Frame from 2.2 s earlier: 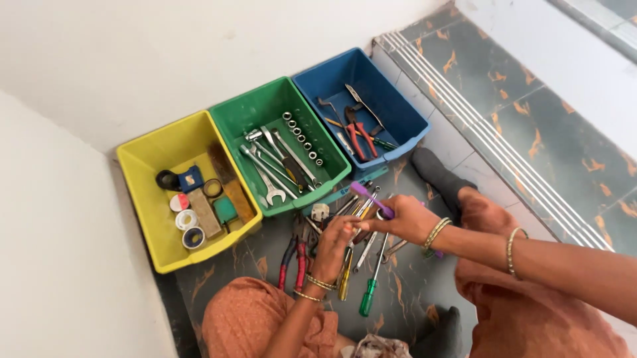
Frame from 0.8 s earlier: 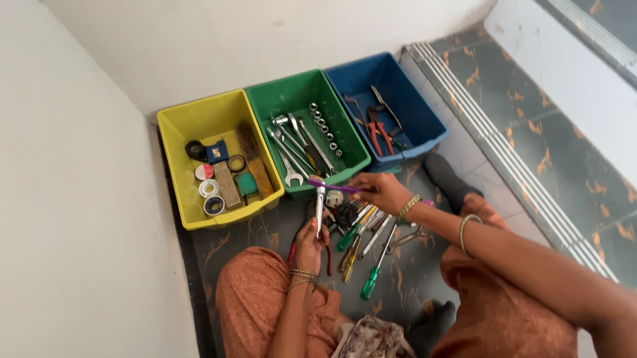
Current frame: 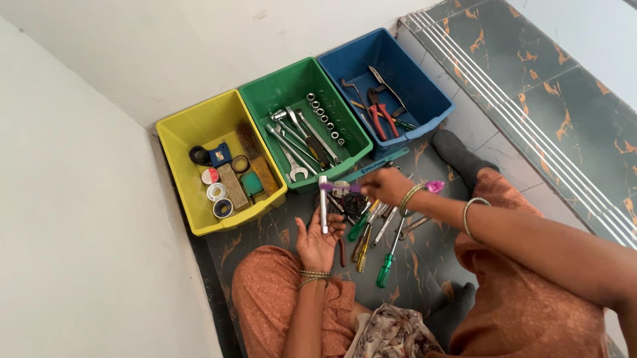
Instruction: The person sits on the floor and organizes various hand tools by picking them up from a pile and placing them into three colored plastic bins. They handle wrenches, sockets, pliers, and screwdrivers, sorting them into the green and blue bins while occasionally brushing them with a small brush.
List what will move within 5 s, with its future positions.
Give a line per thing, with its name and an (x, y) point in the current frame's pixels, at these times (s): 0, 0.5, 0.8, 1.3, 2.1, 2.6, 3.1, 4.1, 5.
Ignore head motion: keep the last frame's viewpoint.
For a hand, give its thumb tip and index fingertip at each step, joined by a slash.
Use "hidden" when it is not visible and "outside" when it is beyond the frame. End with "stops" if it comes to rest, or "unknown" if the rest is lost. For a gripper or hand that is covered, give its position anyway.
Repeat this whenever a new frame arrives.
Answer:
purple toothbrush: (352, 188) (350, 199) (353, 197) (357, 179) (362, 199) (365, 192) (353, 194) (351, 206) (350, 204)
chrome socket extension bar: (323, 205) (327, 205) (327, 204) (332, 204) (323, 209) (319, 211) (324, 220) (318, 221) (323, 226)
left hand: (296, 219)/(327, 202) (296, 221)/(327, 203) (295, 220)/(328, 203) (298, 221)/(330, 205) (310, 212)/(307, 196) (323, 210)/(323, 210) (307, 210)/(329, 201) (290, 215)/(331, 203) (285, 217)/(332, 205)
right hand: (363, 191)/(362, 191) (359, 199)/(356, 197) (360, 197)/(362, 198) (364, 181)/(363, 180) (371, 198)/(368, 198) (375, 192)/(371, 191) (363, 195)/(360, 193) (355, 210)/(358, 213) (358, 210)/(362, 213)

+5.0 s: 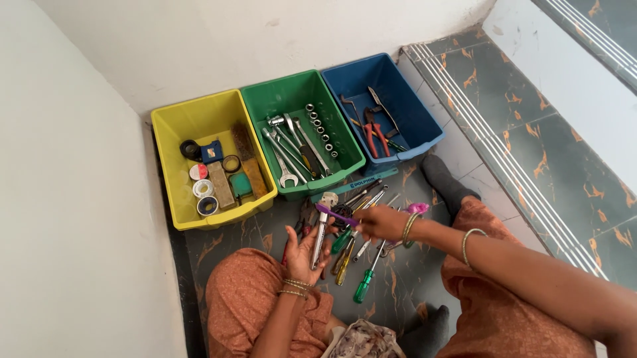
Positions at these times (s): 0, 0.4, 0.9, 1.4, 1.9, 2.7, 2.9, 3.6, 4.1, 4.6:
purple toothbrush: (348, 220) (344, 251) (349, 243) (353, 216) (348, 226) (351, 213) (353, 214) (351, 212) (343, 230) (349, 244)
left hand: (283, 226)/(330, 219) (304, 231)/(335, 224) (293, 227)/(325, 223) (291, 227)/(329, 220) (290, 226)/(327, 216) (294, 227)/(326, 221) (294, 227)/(325, 220) (301, 230)/(335, 225) stops
right hand: (356, 227)/(358, 231) (356, 253)/(359, 255) (362, 243)/(360, 248) (362, 222)/(360, 225) (356, 231)/(357, 234) (358, 213)/(360, 218) (356, 213)/(361, 220) (359, 211)/(364, 219) (352, 227)/(357, 234) (356, 241)/(363, 247)

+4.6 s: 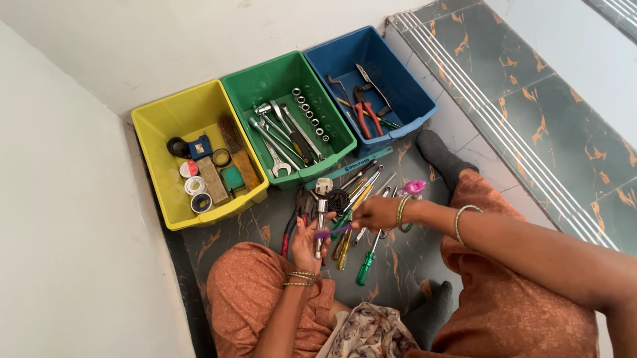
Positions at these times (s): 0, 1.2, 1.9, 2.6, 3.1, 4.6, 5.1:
purple toothbrush: (344, 229) (343, 217) (345, 206) (349, 195) (346, 196) (300, 120) (289, 132)
chrome socket extension bar: (320, 228) (318, 232) (316, 222) (320, 228) (324, 229) (290, 135) (285, 147)
left hand: (296, 218)/(330, 213) (295, 219)/(332, 217) (326, 223)/(324, 229) (333, 222)/(326, 238) (337, 227)/(332, 235) (279, 116)/(297, 126) (272, 129)/(287, 136)
right hand: (351, 226)/(358, 231) (351, 222)/(355, 229) (352, 205)/(363, 210) (356, 195)/(361, 196) (352, 211)/(360, 207) (296, 134)/(298, 134) (288, 143)/(287, 146)

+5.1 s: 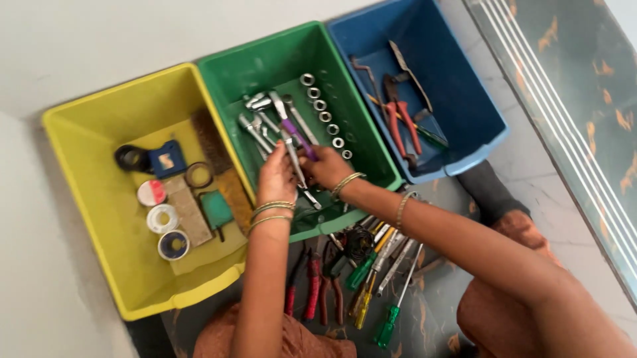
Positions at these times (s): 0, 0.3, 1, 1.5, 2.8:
purple toothbrush: (302, 142) (293, 149) (291, 154) (294, 149) (387, 251)
chrome socket extension bar: (295, 162) (286, 161) (286, 163) hidden (280, 167)
left hand: (278, 141)/(297, 145) (275, 146)/(284, 147) (283, 147)/(295, 155) (293, 153)/(295, 149) (366, 250)/(366, 250)
right hand: (300, 160)/(298, 161) (292, 164)/(292, 161) (292, 171)/(291, 161) (295, 167)/(295, 159) (408, 268)/(402, 272)

